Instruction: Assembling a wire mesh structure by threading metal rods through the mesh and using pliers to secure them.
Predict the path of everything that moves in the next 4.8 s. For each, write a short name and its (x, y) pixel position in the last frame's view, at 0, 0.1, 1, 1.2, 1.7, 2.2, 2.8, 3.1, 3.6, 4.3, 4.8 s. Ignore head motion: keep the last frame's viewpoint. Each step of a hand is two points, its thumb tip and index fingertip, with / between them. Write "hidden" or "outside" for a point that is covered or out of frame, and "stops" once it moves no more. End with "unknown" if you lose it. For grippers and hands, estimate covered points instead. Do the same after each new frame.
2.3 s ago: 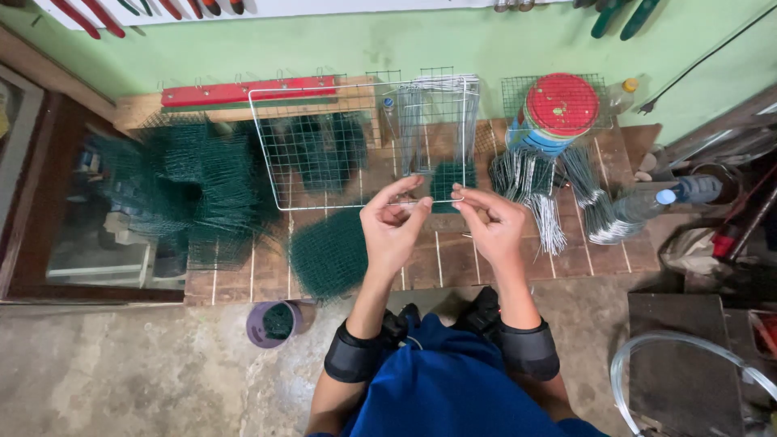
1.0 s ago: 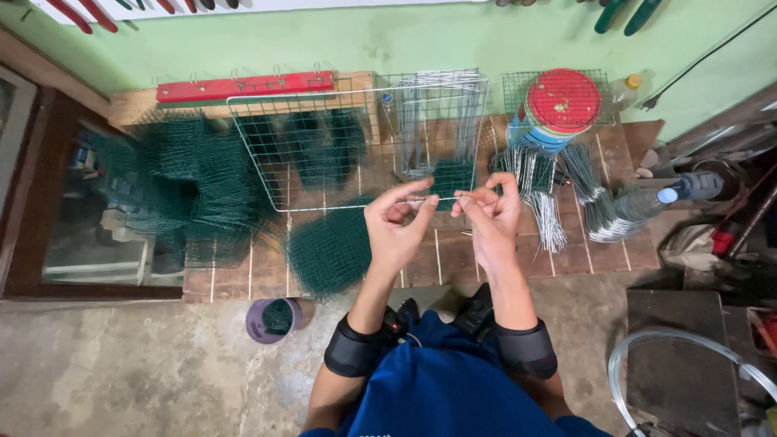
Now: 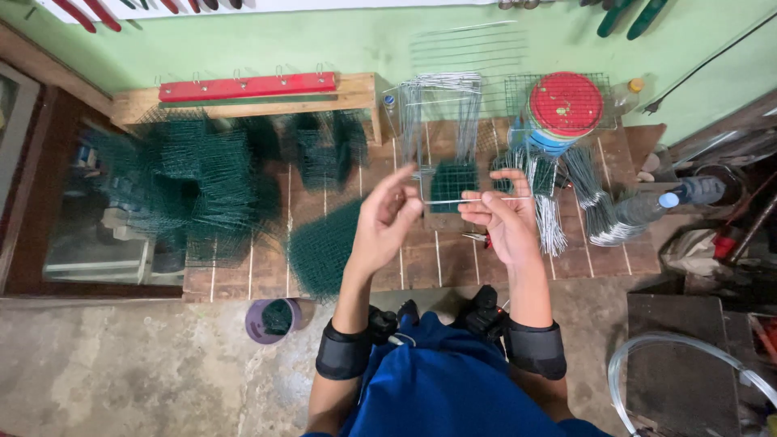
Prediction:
green wire mesh panel with silver rod frame: (471, 109) (485, 108) (485, 85) (488, 79) (478, 82) (463, 108) (475, 86) (474, 87) (469, 90) stops
left hand: (418, 206)/(413, 168) (431, 220)/(432, 182) (416, 207)/(417, 192) (414, 207)/(415, 193) (405, 207)/(401, 206) (416, 216)/(411, 191) (413, 209)/(405, 207) (409, 209)/(386, 212) (408, 207)/(381, 211) (410, 212)/(396, 206) (412, 214)/(392, 211)
right hand: (488, 195)/(495, 171) (492, 194)/(500, 172) (476, 202)/(491, 179) (473, 203)/(490, 181) (464, 206)/(478, 188) (467, 200)/(478, 178) (463, 204)/(478, 181) (458, 207)/(472, 190) stops

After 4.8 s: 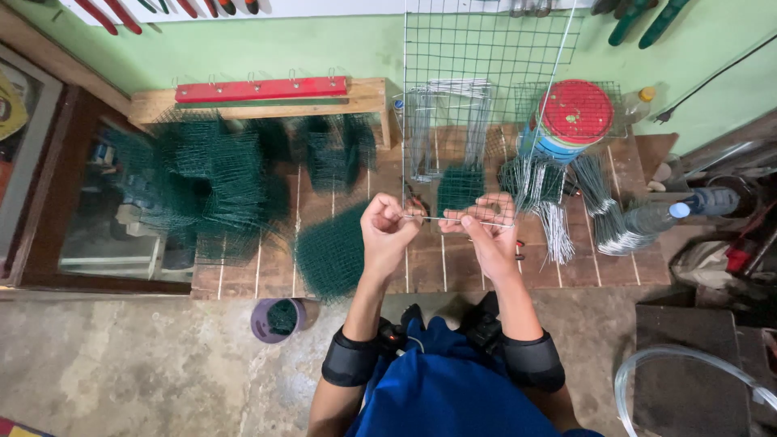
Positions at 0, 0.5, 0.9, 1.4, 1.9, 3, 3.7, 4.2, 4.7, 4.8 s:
green wire mesh panel with silver rod frame: (477, 97) (465, 122) (482, 97) (472, 108) (470, 104) (473, 106) (451, 108) (452, 103) (458, 104) (461, 108)
left hand: (418, 220)/(398, 216) (429, 225)/(420, 192) (420, 218)/(417, 200) (415, 216)/(412, 195) (416, 220)/(411, 200) (415, 217)/(413, 210) (432, 229)/(421, 197) (419, 218)/(413, 192) (420, 223)/(409, 195) (422, 224)/(413, 196)
right hand: (466, 218)/(481, 199) (470, 213)/(478, 192) (461, 219)/(474, 196) (460, 217)/(470, 196) (458, 219)/(468, 198) (457, 220)/(467, 201) (456, 217)/(463, 198) (447, 220)/(456, 201) (444, 225)/(455, 211) (445, 226)/(455, 215)

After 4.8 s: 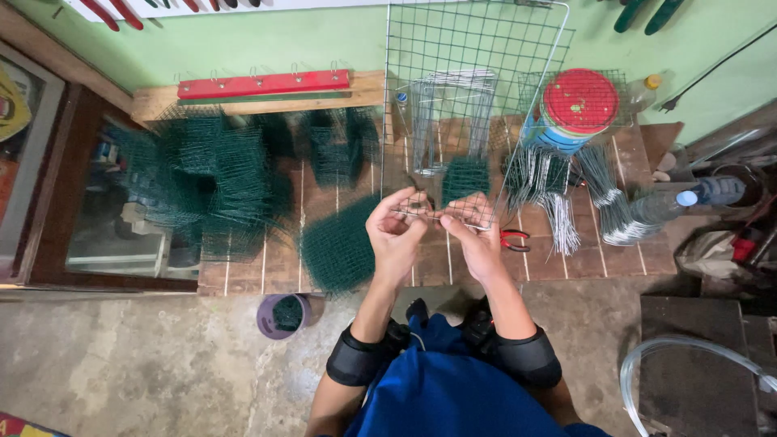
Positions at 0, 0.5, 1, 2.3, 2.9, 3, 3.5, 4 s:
green wire mesh panel with silver rod frame: (461, 100) (445, 100) (454, 95) (432, 91) (427, 98) (410, 91) (414, 98) (437, 83)
left hand: (423, 217)/(414, 189) (435, 215)/(430, 192) (444, 217)/(441, 198) (436, 213)/(432, 194) (437, 213)/(435, 192) (432, 211)/(431, 194) (425, 213)/(423, 198) (436, 214)/(437, 206)
right hand: (446, 219)/(456, 207) (449, 221)/(456, 207) (455, 212)/(481, 179) (456, 205)/(483, 183) (453, 207)/(467, 183) (453, 208)/(461, 182) (460, 213)/(464, 190) (465, 203)/(489, 180)

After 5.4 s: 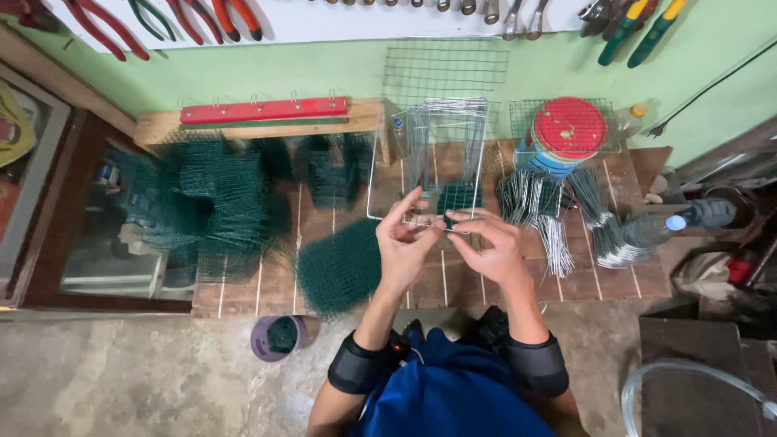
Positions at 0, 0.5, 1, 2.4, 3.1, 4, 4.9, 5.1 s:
green wire mesh panel with silver rod frame: (435, 131) (431, 130) (441, 117) (437, 106) (423, 100) (410, 92) (420, 86) (424, 83)
left hand: (439, 227)/(422, 190) (441, 235)/(431, 212) (452, 230)/(447, 215) (455, 215)/(453, 197) (449, 208)/(445, 190) (445, 201)/(439, 182) (458, 200)/(453, 185) (458, 201)/(457, 190)
right hand: (451, 233)/(455, 223) (455, 242)/(457, 230) (467, 235)/(476, 227) (468, 210)/(495, 200) (468, 207)/(479, 189) (466, 204)/(478, 171) (478, 200)/(501, 175) (480, 199)/(507, 187)

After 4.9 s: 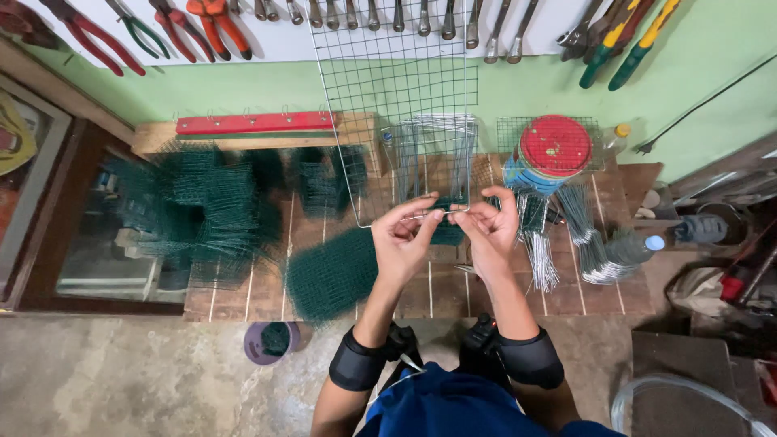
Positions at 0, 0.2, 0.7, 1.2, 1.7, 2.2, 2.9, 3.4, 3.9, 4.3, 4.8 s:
green wire mesh panel with silver rod frame: (401, 103) (404, 100) (393, 103) (389, 114) (393, 111) (407, 118) (454, 143) (445, 135) (483, 170) (473, 181) (490, 168)
left hand: (437, 215)/(433, 201) (438, 217)/(436, 205) (434, 216)/(429, 208) (436, 219)/(433, 213) (438, 221)/(436, 220) (442, 224)/(439, 224) (444, 217)/(443, 219) (418, 226)/(400, 181) (425, 254)/(424, 226) (419, 260)/(415, 242) (414, 242)/(407, 236)
right hand: (459, 214)/(483, 191) (461, 214)/(487, 203) (456, 216)/(483, 201) (458, 216)/(486, 201) (462, 215)/(489, 209) (465, 211)/(489, 210) (466, 208)/(487, 198) (468, 205)/(473, 179) (470, 222)/(484, 192) stops

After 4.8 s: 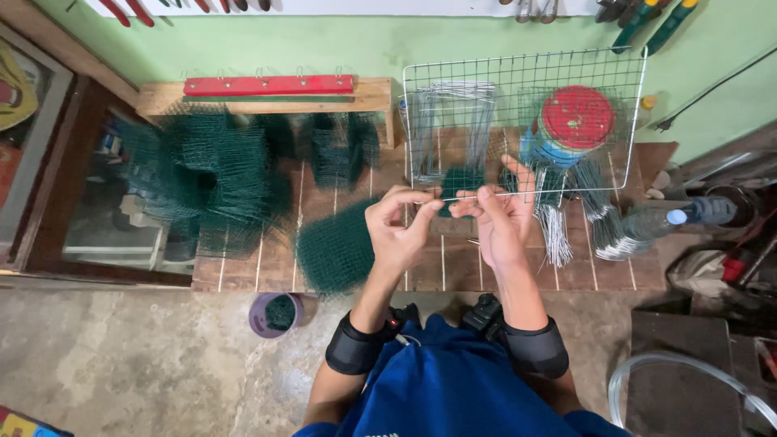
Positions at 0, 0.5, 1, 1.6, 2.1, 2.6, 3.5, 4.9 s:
green wire mesh panel with silver rod frame: (522, 126) (553, 134) (563, 138) (538, 142) (537, 149) (543, 147) (480, 138) (495, 147)
left hand: (438, 204)/(431, 197) (452, 198)/(434, 196) (456, 205)/(460, 193) (447, 200)/(453, 181) (437, 202)/(443, 192) (441, 211)/(448, 201) (449, 217)/(443, 177) (453, 204)/(454, 194)
right hand: (486, 190)/(507, 157) (471, 203)/(525, 160) (484, 200)/(533, 163) (477, 201)/(514, 172) (467, 204)/(500, 168) (470, 207)/(500, 184) (496, 191)/(499, 173) (480, 195)/(514, 178)

